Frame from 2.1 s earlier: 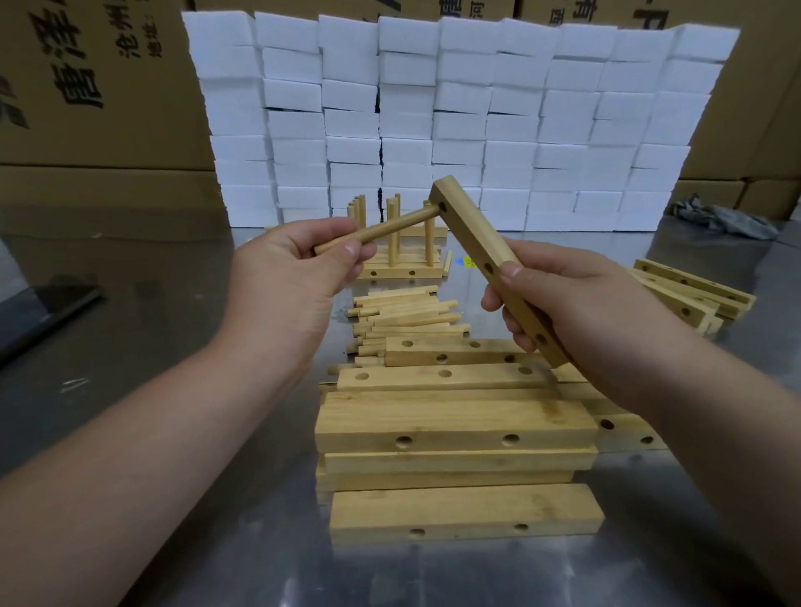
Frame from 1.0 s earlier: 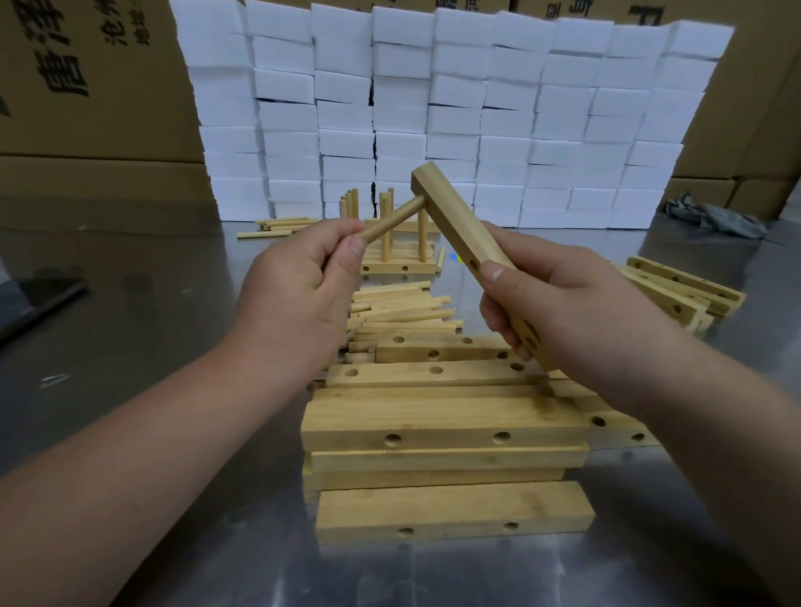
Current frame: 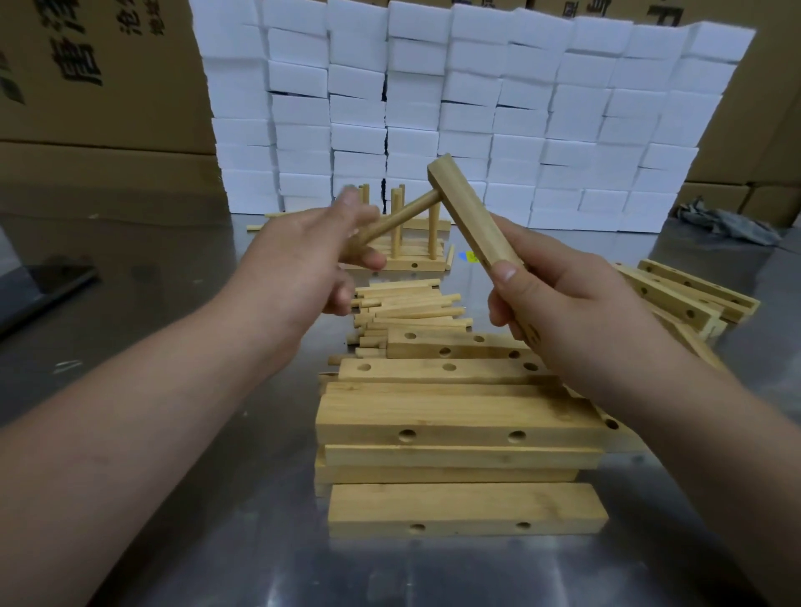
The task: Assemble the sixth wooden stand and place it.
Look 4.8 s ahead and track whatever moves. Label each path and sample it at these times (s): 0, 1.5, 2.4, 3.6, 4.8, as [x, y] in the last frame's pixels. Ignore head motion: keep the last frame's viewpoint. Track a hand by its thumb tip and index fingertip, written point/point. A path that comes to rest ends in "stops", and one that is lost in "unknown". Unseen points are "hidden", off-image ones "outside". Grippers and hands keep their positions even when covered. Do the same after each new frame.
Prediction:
bamboo bar with holes: [489, 245] [528, 255] [513, 247] [539, 245] [569, 231]
wooden dowel: [390, 220] [437, 188] [415, 185] [461, 181] [503, 145]
wooden dowel: hidden [451, 252] [444, 254] [465, 238] [494, 200]
left hand: [350, 187]/[386, 214] [392, 244]/[417, 241] [409, 255]/[435, 238] [387, 316]/[399, 307] [440, 274]/[479, 268]
right hand: [494, 253]/[458, 201] [532, 251]/[496, 224] [515, 241]/[483, 180] [544, 233]/[511, 217] [572, 231]/[529, 236]

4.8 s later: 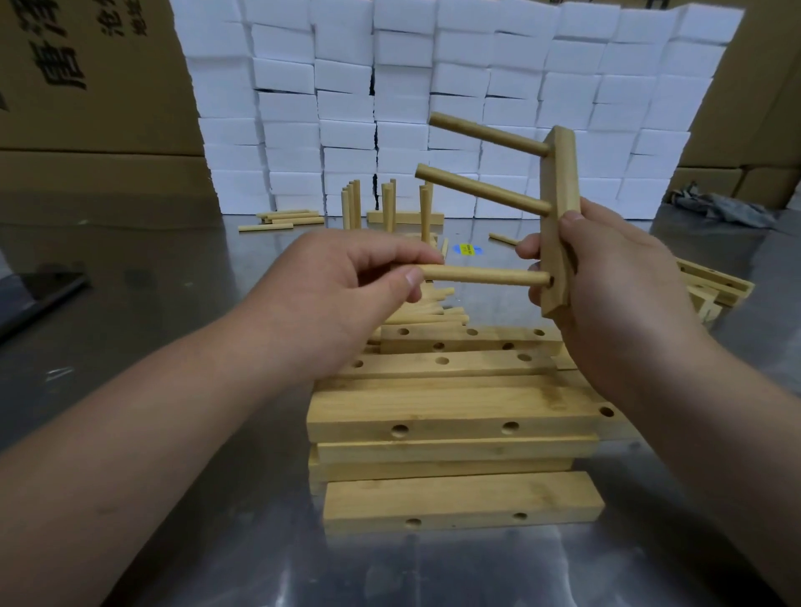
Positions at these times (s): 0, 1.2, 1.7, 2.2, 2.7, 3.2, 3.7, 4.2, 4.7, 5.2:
bamboo bar with holes: [559, 219] [562, 195] [573, 176] [567, 230] [495, 276] [392, 214] [343, 267] [388, 265] stops
wooden dowel: [489, 134] [474, 107] [470, 77] [505, 115] [386, 169] [288, 177] [284, 231] [339, 230] [349, 226] [345, 227]
wooden dowel: [483, 190] [473, 185] [471, 170] [527, 138] [474, 172] [354, 147] [332, 223] [382, 227] stops
wooden dowel: [482, 275] [485, 283] [486, 281] [577, 178] [612, 186] [432, 116] [379, 217] [428, 225] stops
left hand: [429, 267]/[468, 259] [457, 282]/[480, 286] [454, 249]/[450, 321] [349, 227]/[379, 227] [396, 266]/[403, 229] [324, 239]/[318, 218] [293, 271]/[282, 274] [345, 262]/[328, 259] [355, 258]/[335, 267] [359, 259]/[331, 277]
right hand: [562, 219]/[519, 225] [563, 198]/[533, 157] [571, 186]/[533, 134] [559, 227]/[518, 226] [530, 249]/[445, 284] [553, 221]/[496, 258] [531, 239]/[489, 264] [523, 245]/[485, 262] stops

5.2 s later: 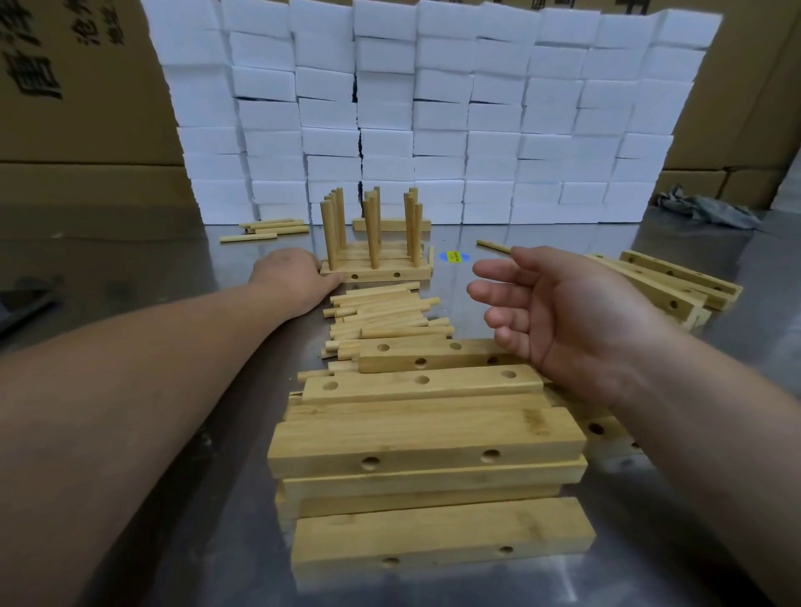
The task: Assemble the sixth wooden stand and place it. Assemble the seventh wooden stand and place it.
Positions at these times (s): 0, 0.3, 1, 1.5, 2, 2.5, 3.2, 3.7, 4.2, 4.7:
bamboo bar with holes: [378, 274] [377, 274] [381, 273] [358, 282] stops
bamboo bar with holes: [444, 353] [444, 353] [444, 353] [444, 353] [444, 353] [444, 353] [449, 310] [483, 262] [480, 260] [470, 267]
wooden dowel: hidden hidden hidden hidden hidden hidden [347, 261] [387, 243] [374, 246] [374, 241]
left hand: [342, 269]/[314, 288] [346, 268]/[318, 255] [352, 268]/[325, 259] [319, 284]/[332, 298] [337, 299]/[355, 292] [346, 304]/[352, 312] [290, 252]/[300, 251] [349, 260]/[346, 258] [326, 232]/[360, 239] [332, 238]/[356, 224]
right hand: [500, 254]/[470, 271] [498, 256]/[467, 272] [493, 260]/[462, 277] [513, 259]/[491, 264] [596, 320]/[574, 300] [532, 315]/[518, 303] [473, 296]/[468, 316] [502, 264]/[464, 235] [489, 284]/[477, 247] [483, 272]/[454, 259]

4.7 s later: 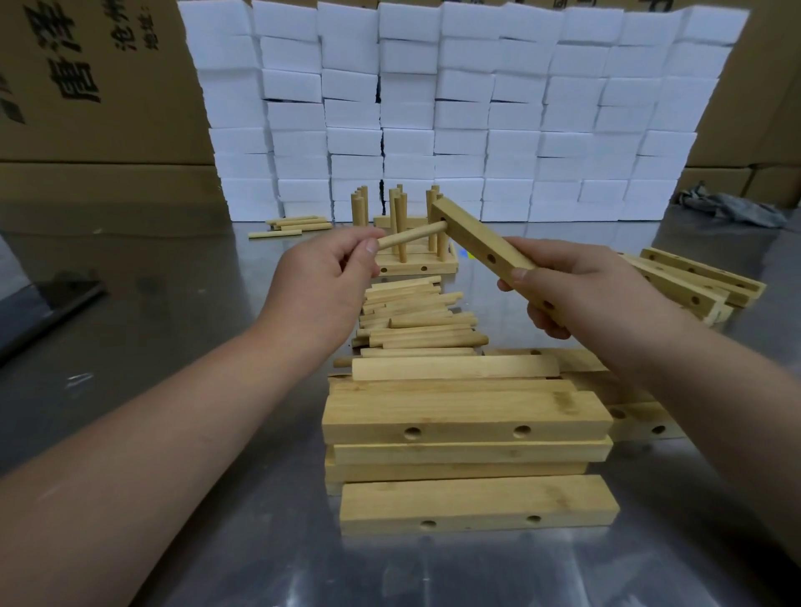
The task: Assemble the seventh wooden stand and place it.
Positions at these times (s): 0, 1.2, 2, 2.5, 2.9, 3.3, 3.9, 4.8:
bamboo bar with holes: [503, 258] [493, 256] [487, 247] [530, 222] [531, 254] [528, 258] [507, 251] [495, 252]
wooden dowel: [405, 235] [400, 234] [400, 232] [446, 160] [451, 199] [456, 201] [432, 187] [408, 200]
wooden dowel: hidden hidden hidden hidden hidden [430, 332] [439, 255] [439, 257]
left hand: [366, 233]/[389, 220] [369, 230]/[397, 257] [380, 229]/[388, 265] [371, 248]/[395, 262] [407, 320]/[410, 325] [413, 328]/[413, 331] [410, 253]/[430, 236] [418, 261]/[442, 239]
right hand: [509, 265]/[484, 252] [499, 264]/[467, 215] [498, 265]/[461, 218] [539, 226]/[512, 199] [539, 256]/[523, 269] [536, 264]/[519, 267] [506, 268]/[484, 228] [490, 265]/[475, 231]

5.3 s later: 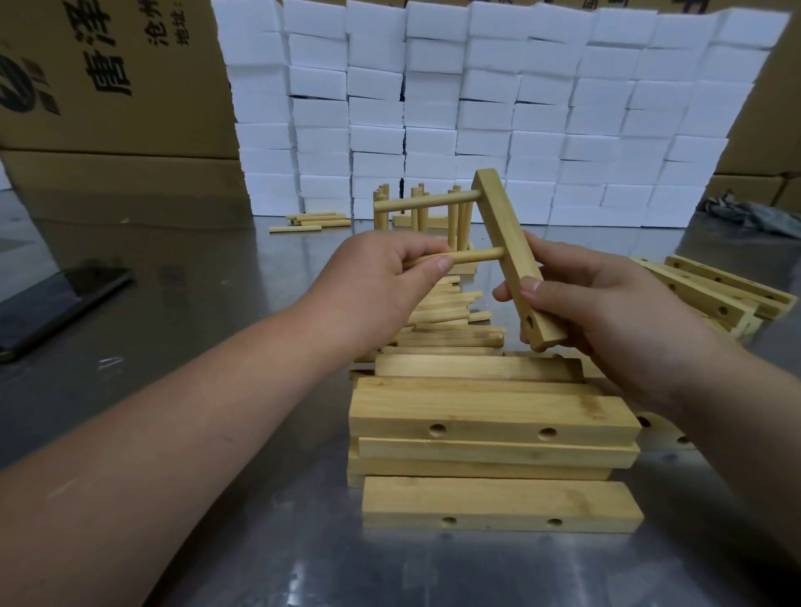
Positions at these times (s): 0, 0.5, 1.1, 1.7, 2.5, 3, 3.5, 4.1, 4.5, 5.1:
bamboo bar with holes: [516, 255] [513, 260] [547, 258] [540, 260] [557, 233] [562, 217] [546, 220] [598, 212] [520, 288] [409, 268]
wooden dowel: [427, 202] [423, 201] [487, 204] [483, 196] [483, 178] [483, 152] [462, 156] [524, 144] [431, 208] [344, 228]
wooden dowel: [453, 258] [454, 261] [485, 243] [483, 228] [484, 220] [484, 202] [467, 211] [540, 182] [508, 204] [398, 220]
wooden dowel: hidden hidden hidden [458, 325] [509, 285] [511, 274] [511, 284] [563, 235] [613, 203] [450, 215]
left hand: [453, 252]/[471, 256] [449, 246]/[461, 278] [435, 328]/[441, 329] [439, 320]/[438, 324] [482, 277]/[507, 272] [495, 271]/[519, 274] [508, 270]/[510, 295] [426, 191]/[451, 238] [430, 271]/[433, 234] [351, 268]/[343, 258]
right hand: [511, 275]/[500, 222] [504, 285]/[494, 229] [543, 265]/[544, 232] [537, 272]/[523, 248] [554, 244]/[534, 238] [587, 204]/[535, 217] [561, 222]/[515, 201] [604, 230]/[576, 216] [562, 270]/[542, 302] [571, 240]/[529, 260]

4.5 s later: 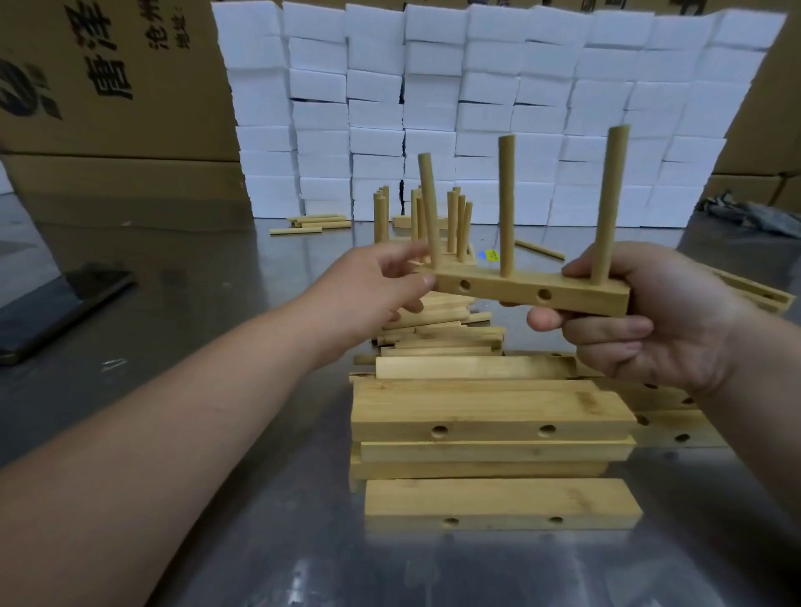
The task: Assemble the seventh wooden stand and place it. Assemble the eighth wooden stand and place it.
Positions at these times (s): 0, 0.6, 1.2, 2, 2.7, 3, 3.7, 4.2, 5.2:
bamboo bar with holes: [519, 288] [410, 269] [423, 269] stops
bamboo bar with holes: [476, 367] [476, 367] [476, 367] [476, 367] [476, 367] [476, 367] [472, 366] [484, 345] [553, 269]
wooden dowel: [431, 210] [345, 230] [370, 233] [375, 231] [382, 229] [382, 229] [382, 229] [382, 229] hidden
wooden dowel: [507, 205] [398, 221] [414, 231] [426, 226] [423, 228] [423, 228] [423, 228] [423, 228] hidden
wooden dowel: [609, 204] [450, 217] [467, 232] [470, 229] [473, 228] [473, 228] [473, 228] [473, 228] hidden
wooden dowel: hidden hidden hidden hidden hidden hidden [415, 293] [400, 260] [453, 232]
left hand: [430, 272]/[433, 235] [352, 270]/[343, 260] [372, 264]/[367, 267] [380, 262]/[370, 262] [375, 252]/[372, 272] [375, 285]/[381, 304] [381, 297]/[391, 296] [359, 259]/[372, 259] [405, 227]/[424, 223]
right hand: [560, 270]/[541, 302] [569, 241]/[528, 261] [546, 253]/[514, 264] [543, 253]/[508, 265] [548, 266]/[525, 260] [534, 293]/[503, 282] [479, 362]/[465, 357] [487, 332]/[467, 334] [541, 249]/[515, 263]

